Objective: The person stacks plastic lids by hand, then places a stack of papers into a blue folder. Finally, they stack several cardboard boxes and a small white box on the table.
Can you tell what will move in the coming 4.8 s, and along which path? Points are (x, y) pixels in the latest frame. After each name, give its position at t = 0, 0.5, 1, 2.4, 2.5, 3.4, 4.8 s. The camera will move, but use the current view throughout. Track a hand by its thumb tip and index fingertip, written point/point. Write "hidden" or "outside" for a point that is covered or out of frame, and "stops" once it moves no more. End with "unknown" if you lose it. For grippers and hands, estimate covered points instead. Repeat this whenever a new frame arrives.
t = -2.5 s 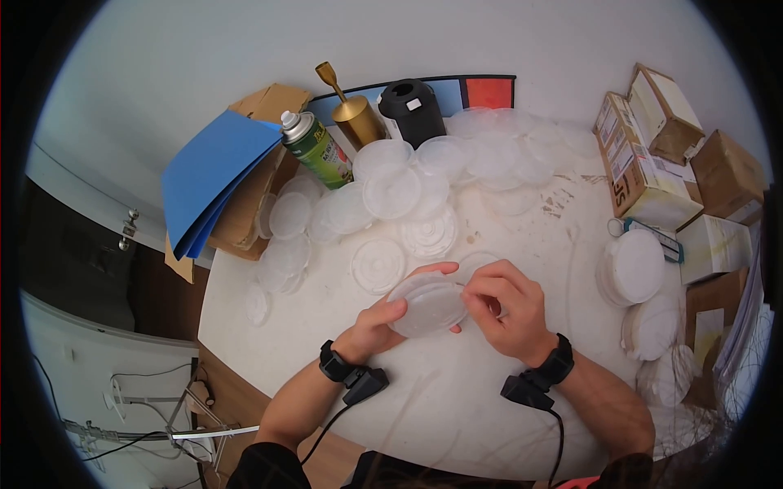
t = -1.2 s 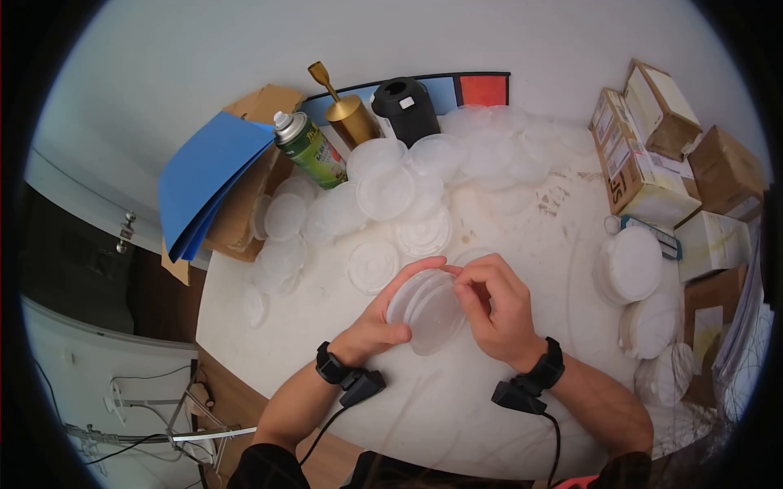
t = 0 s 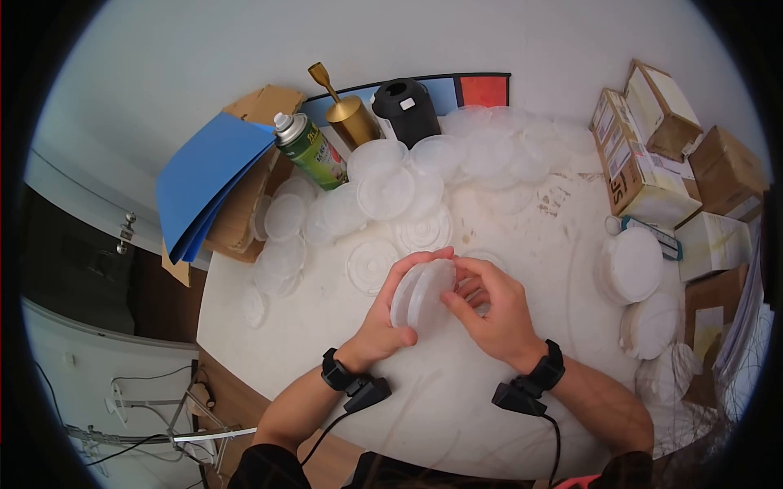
stack of translucent plastic lids: (414, 297) (410, 285) (418, 296) (416, 303) (400, 290) (395, 297) (398, 310)
translucent round plastic lid: (478, 271) (478, 271) (478, 271) (478, 271) (478, 271) (406, 291) hidden
left hand: (411, 339)/(430, 246) (390, 332)/(413, 231) (369, 270)/(426, 237) (397, 292)/(431, 243) (379, 283)/(410, 232) (386, 306)/(407, 235) (386, 324)/(427, 253)
right hand: (446, 295)/(453, 268) (459, 286)/(462, 272) (451, 289)/(457, 282) (462, 290)/(463, 249) (491, 268)/(494, 239) (463, 304)/(459, 294) (432, 342)/(416, 332)

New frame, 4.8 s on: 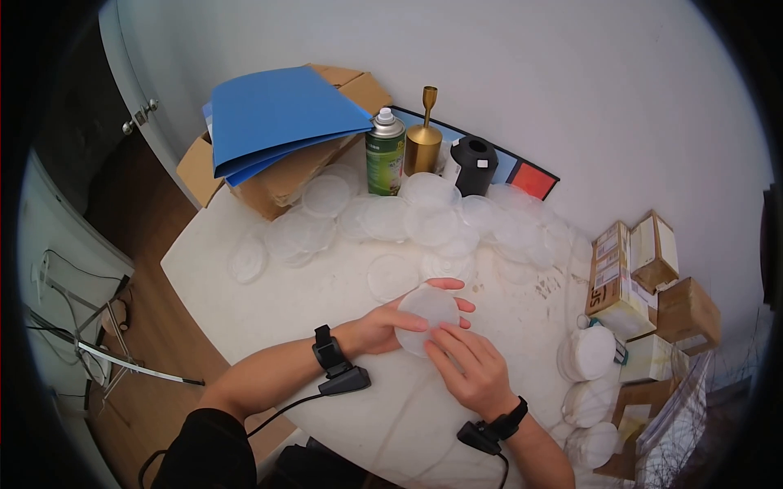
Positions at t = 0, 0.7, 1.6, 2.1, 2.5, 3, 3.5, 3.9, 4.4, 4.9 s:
stack of translucent plastic lids: (427, 322) (422, 337) (355, 275) (350, 254) (355, 257) (360, 259) (371, 251) (371, 249) (367, 246) (356, 251)
translucent ridged plastic lid: (432, 222) (432, 222) hidden hidden (424, 223) (379, 213) (385, 226) (385, 237) (371, 237) (358, 249)
left hand: (425, 328)/(463, 286) (426, 347)/(469, 305) (350, 263)/(396, 246) (335, 232)/(379, 217) (325, 211)/(385, 222) (331, 219)/(390, 230) (339, 230)/(397, 232) (329, 211)/(380, 212) (334, 218)/(371, 209) (332, 219)/(374, 215)
right hand: (441, 357)/(434, 344) (408, 373)/(423, 323) (436, 240)/(439, 196) (427, 224)/(430, 206) (429, 225)/(430, 216) (401, 216)/(404, 185) (397, 225)/(408, 210) (401, 237)/(413, 219) (385, 245)/(395, 225) (368, 254)/(382, 225)

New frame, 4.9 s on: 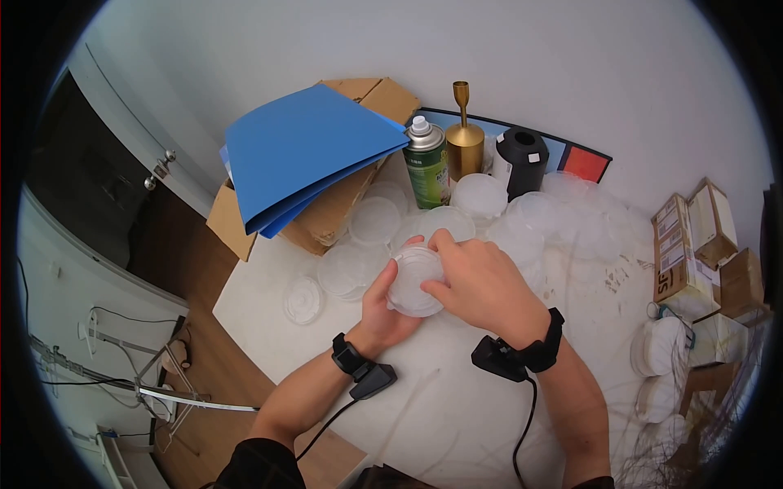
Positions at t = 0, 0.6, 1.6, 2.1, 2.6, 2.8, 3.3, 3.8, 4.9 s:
stack of translucent plastic lids: (417, 282) (422, 278) (414, 283) (415, 278) (423, 284) (402, 271) (421, 286) (415, 282) (418, 269)
translucent ridged plastic lid: (462, 300) (462, 300) (462, 300) (462, 300) (462, 300) (464, 280) (415, 255) (408, 277) hidden
left hand: (385, 254)/(429, 238) (359, 246)/(430, 237) (401, 256)/(432, 240) (385, 250)/(420, 234) (405, 267)/(429, 237) (376, 255)/(400, 224) (379, 250)/(435, 241) (368, 249)/(426, 239) (402, 255)/(444, 247)
right hand: (431, 286)/(441, 252) (436, 276)/(444, 248) (408, 297)/(423, 281) (465, 256)/(474, 244) (477, 278)/(478, 274) (492, 258)/(495, 253) (451, 253)/(452, 246) (434, 285)/(441, 274) (407, 298)/(406, 286)

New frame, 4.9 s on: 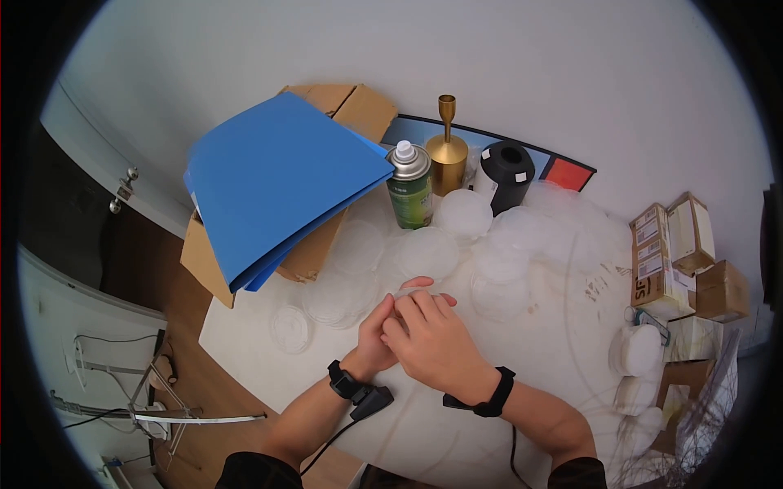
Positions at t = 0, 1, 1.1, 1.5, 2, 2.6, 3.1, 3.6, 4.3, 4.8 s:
stack of translucent plastic lids: (410, 306) (410, 319) (411, 322) (427, 352) (260, 354) (338, 373) (422, 358) (383, 307) (363, 253) (459, 371)
small stack of white plastic lids: (464, 213) (462, 220) (470, 237) (514, 290) hidden hidden hidden hidden hidden hidden
left hand: (393, 293)/(433, 279) (391, 298)/(442, 282) (394, 303)/(445, 285) (417, 345)/(468, 325) (246, 351)/(256, 303) (344, 372)/(348, 330) (438, 361)/(443, 310) (410, 304)/(405, 268) (389, 253)/(378, 225) (474, 396)/(479, 345)
right hand: (401, 335)/(400, 324) (474, 246)/(470, 234) (480, 265)/(477, 252) (529, 307)/(538, 297) (376, 319)/(379, 282) (380, 333)/(382, 291) (495, 371)/(507, 330) (538, 362)/(551, 328) (549, 439)/(563, 425) (578, 361)/(589, 350)

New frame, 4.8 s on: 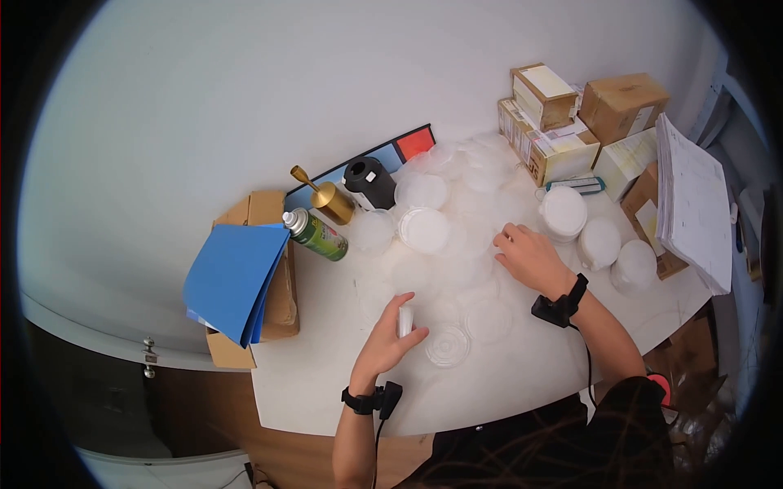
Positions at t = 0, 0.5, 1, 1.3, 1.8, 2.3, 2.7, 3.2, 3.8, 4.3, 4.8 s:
stack of translucent plastic lids: (405, 322) (402, 375) (427, 323) (404, 310) (404, 311) (403, 312) (406, 312) (411, 315) (409, 318) (400, 314) (403, 312)
translucent round plastic lid: hidden hidden hidden hidden (508, 287) (503, 270) (405, 304) (408, 314) (406, 315) hidden hidden
left hand: (424, 332)/(411, 297) (409, 383)/(426, 351) (414, 315)/(435, 281) (358, 296)/(408, 265) (365, 293)/(412, 270) (370, 297)/(412, 273) (374, 294)/(410, 277) (376, 293)/(419, 279) (376, 299)/(415, 287) (376, 302)/(418, 274) (374, 302)/(412, 272)
right hand: (501, 259)/(501, 245) (583, 316)/(593, 293) (539, 267)/(547, 258) (537, 264)/(544, 265) (517, 272)/(529, 268) (520, 248)/(526, 253) (415, 278)/(410, 274) (421, 296)/(408, 290) (413, 302)/(405, 299) (404, 329)/(401, 327) (473, 286)/(471, 277)

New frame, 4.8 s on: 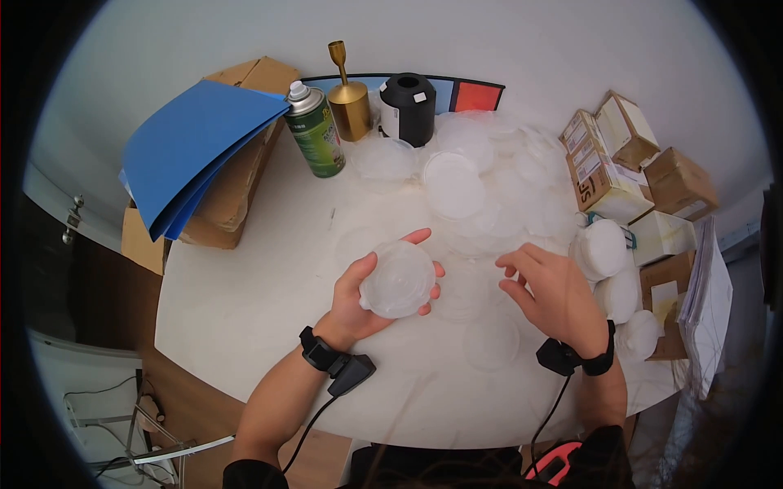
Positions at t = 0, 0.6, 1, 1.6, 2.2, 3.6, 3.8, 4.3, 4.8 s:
stack of translucent plastic lids: (398, 279) (400, 282) (395, 274) (398, 291) (418, 318) (425, 314) (433, 310) (441, 289) (392, 265)
translucent round plastic lid: (492, 342) (491, 340) (465, 276) (417, 277) (461, 310) (434, 310) (440, 306) hidden hidden
left hand: (367, 248)/(428, 231) (372, 250)/(432, 237) (365, 240)/(420, 233) (372, 254)/(429, 248) (397, 280)/(450, 290) (380, 260)/(455, 268) (389, 266)/(450, 268) (428, 281)/(438, 259) (374, 257)/(392, 237)
right hand: (505, 284)/(507, 271) (518, 328)/(523, 324) (493, 275)/(486, 254) (455, 308)/(452, 304) (466, 305)/(460, 270) (449, 306)/(466, 286) (455, 299)/(472, 279) (485, 268)/(499, 255) (502, 298)/(509, 296)

